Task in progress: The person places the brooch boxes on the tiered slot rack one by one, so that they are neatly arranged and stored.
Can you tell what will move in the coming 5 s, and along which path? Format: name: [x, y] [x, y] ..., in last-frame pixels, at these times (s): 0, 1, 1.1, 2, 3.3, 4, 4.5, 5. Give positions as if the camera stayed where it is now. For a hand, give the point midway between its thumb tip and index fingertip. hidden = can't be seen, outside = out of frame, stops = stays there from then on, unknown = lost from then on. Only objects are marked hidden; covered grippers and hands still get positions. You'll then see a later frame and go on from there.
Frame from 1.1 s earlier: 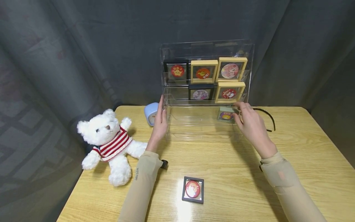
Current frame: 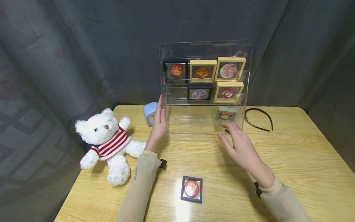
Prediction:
black brooch box with red badge: [191, 189] [191, 189] [191, 189] [192, 189] [195, 183] [197, 180] [201, 164] [205, 139]
right hand: [222, 130] [200, 173] [199, 176] [196, 189] [199, 187] [202, 176] [208, 160] [213, 137]

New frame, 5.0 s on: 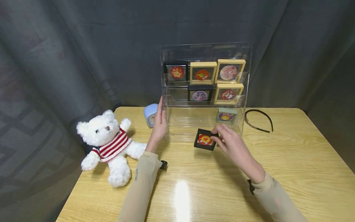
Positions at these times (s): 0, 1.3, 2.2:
black brooch box with red badge: [206, 140] [206, 113] [205, 115]
right hand: [213, 138] [214, 111] [211, 114]

